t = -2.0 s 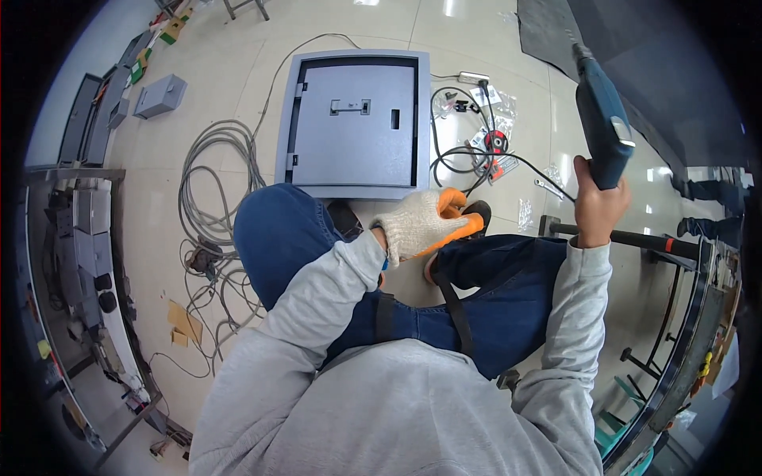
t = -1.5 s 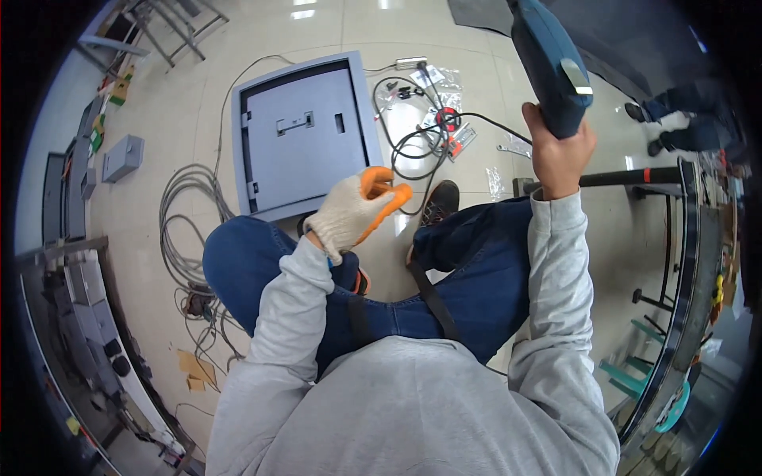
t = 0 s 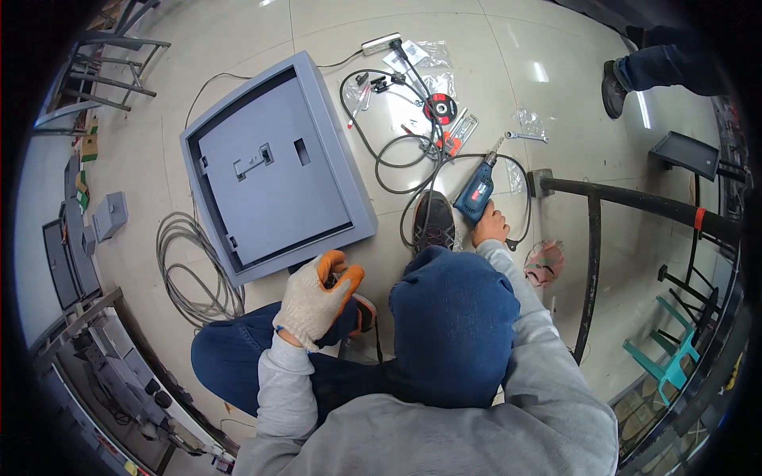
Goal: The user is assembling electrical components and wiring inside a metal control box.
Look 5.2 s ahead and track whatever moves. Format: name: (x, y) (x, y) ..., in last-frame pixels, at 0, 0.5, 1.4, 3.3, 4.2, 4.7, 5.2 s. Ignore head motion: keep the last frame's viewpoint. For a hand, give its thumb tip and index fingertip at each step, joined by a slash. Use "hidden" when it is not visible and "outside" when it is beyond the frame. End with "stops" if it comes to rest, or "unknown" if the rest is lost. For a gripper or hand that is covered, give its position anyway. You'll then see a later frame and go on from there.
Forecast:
yellow and black screwdriver: hidden hidden hidden (351, 194) hidden hidden (485, 124)
white and orange work glove: (318, 297) (320, 307) (324, 235) (290, 245) hidden hidden hidden
left hand: (354, 279)/(340, 259) (355, 282)/(344, 268) (371, 245)/(372, 233) (255, 321)/(275, 247) (402, 426)/(434, 417) (342, 290)/(343, 260) (346, 280)/(338, 253)
right hand: (481, 223)/(491, 206) (458, 176)/(461, 165) unknown

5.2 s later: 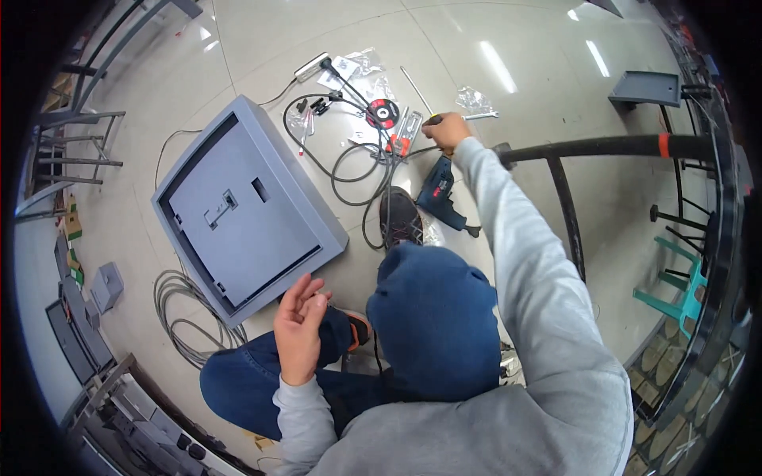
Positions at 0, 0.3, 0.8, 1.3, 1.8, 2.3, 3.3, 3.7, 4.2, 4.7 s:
yellow and black screwdriver: (431, 117) (373, 126) (365, 142) (392, 122) (365, 136) (356, 116) (252, 252) (259, 215) (221, 177) (245, 169)
silver cabinet lock with red button: hidden hidden hidden (380, 119) hidden hidden (249, 275) (184, 269) (179, 271) (190, 268)
left hand: (321, 298)/(310, 274) (331, 299)/(315, 276) (347, 299)/(330, 275) (353, 303)/(337, 278) (357, 304)/(342, 280) (354, 305)/(338, 279) (228, 321)/(189, 315) (204, 284)/(179, 271) (172, 275)/(176, 255) (189, 267)/(194, 248)
right hand: (427, 130)/(429, 128) (372, 138)/(377, 134) (365, 149)/(370, 140) (387, 117)/(371, 110) (365, 146)/(371, 134) (352, 124)/(358, 122) (236, 271)/(247, 249) (232, 232)/(241, 200) (235, 211)/(239, 177) (252, 191)/(264, 156)

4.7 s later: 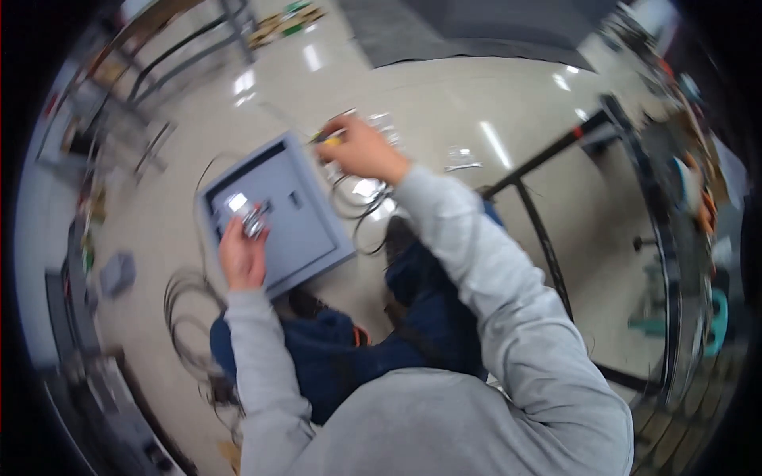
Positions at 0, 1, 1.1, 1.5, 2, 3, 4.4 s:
yellow and black screwdriver: (324, 139) (403, 193) (398, 201) (432, 153) (387, 207) (404, 174) (359, 127)
silver cabinet lock with red button: (245, 214) (253, 214) (253, 217) (271, 206) (273, 213) (296, 215) (282, 196)
left hand: (245, 212)/(253, 201) (245, 220)/(251, 211) (250, 218)/(255, 210) (266, 207)/(274, 200) (269, 215)/(276, 208) (293, 214)/(300, 208) (285, 203)/(259, 187)
right hand: (328, 148)/(334, 139) (406, 200)/(401, 198) (405, 204)/(400, 202) (434, 160)/(434, 158) (389, 205)/(382, 204) (406, 179)/(405, 178) (371, 130)/(369, 124)

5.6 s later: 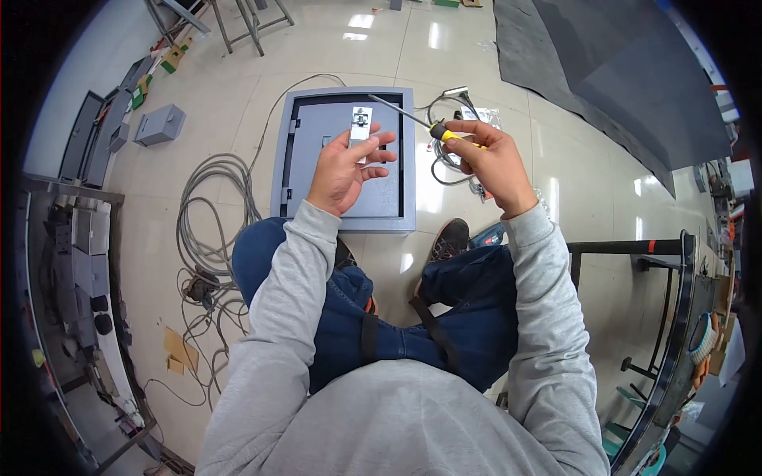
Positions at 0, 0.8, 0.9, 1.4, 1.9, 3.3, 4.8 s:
yellow and black screwdriver: (438, 131) (442, 139) (441, 141) (626, 213) (633, 228) (443, 151) (446, 168)
silver cabinet lock with red button: (360, 131) (350, 138) (350, 138) (332, 145) (338, 155) hidden (372, 144)
left hand: (375, 146)/(373, 131) (344, 132)/(360, 121) (345, 131)/(361, 121) (325, 134)/(339, 129) (332, 142)/(344, 137) unknown
right hand: (452, 142)/(448, 129) (463, 146)/(456, 136) (463, 147)/(455, 137) (613, 226)/(616, 210) (622, 247)/(631, 228) (456, 157)/(454, 153) (452, 173)/(456, 185)

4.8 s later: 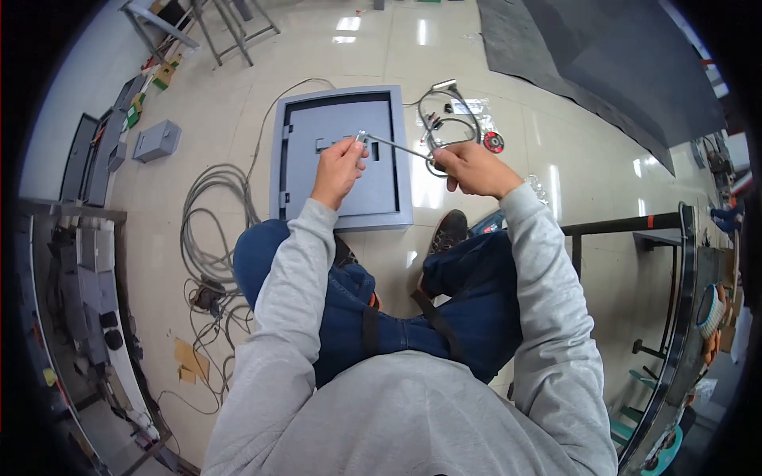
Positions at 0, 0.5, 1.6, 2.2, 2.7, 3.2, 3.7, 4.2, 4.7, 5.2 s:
yellow and black screwdriver: (432, 159) (428, 171) (421, 159) (420, 162) (402, 170) (412, 169) (405, 165) (447, 153) (458, 207) (454, 212)
silver cabinet lock with red button: (360, 143) (362, 151) (382, 164) (390, 172) (375, 174) (373, 176) (377, 177) (411, 164) (433, 207) (427, 196)
left hand: (358, 145)/(365, 142) (363, 154)/(370, 147) (380, 164)/(384, 157) (390, 169)/(398, 151) (378, 168)/(388, 151) (376, 168)/(388, 154) (377, 169)/(387, 153) (412, 154)/(422, 140) (437, 202)/(443, 196) (431, 200)/(429, 196)
right hand: (438, 163)/(445, 175) (428, 174)/(430, 183) (413, 158)/(424, 172) (418, 163)/(424, 175) (404, 174)/(410, 185) (418, 179)/(419, 190) (414, 166)/(425, 172) (454, 162)/(457, 171) (458, 215)/(461, 211) (454, 218)/(458, 218)

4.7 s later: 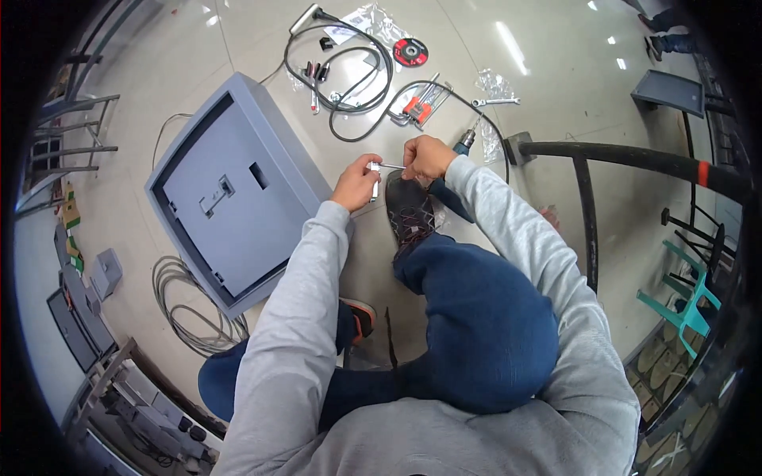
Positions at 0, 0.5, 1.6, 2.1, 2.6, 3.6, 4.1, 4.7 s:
yellow and black screwdriver: (402, 168) (404, 165) (449, 189) (426, 194) (420, 177) (421, 175) (417, 178) (424, 188)
silver cabinet lock with red button: (373, 181) (363, 159) (378, 146) (348, 150) (346, 142) (352, 139) (355, 138) (367, 146)
left hand: (373, 173)/(379, 158) (369, 163)/(366, 156) (386, 150)/(375, 150) (346, 136)/(355, 139) (338, 129)/(350, 125) unknown
right hand: (408, 177)/(410, 171) (407, 172)/(412, 170) (439, 150)/(432, 150) (432, 217)/(425, 208) (434, 188)/(434, 181) (434, 189)/(434, 181) (436, 187)/(435, 180) (431, 183)/(437, 201)

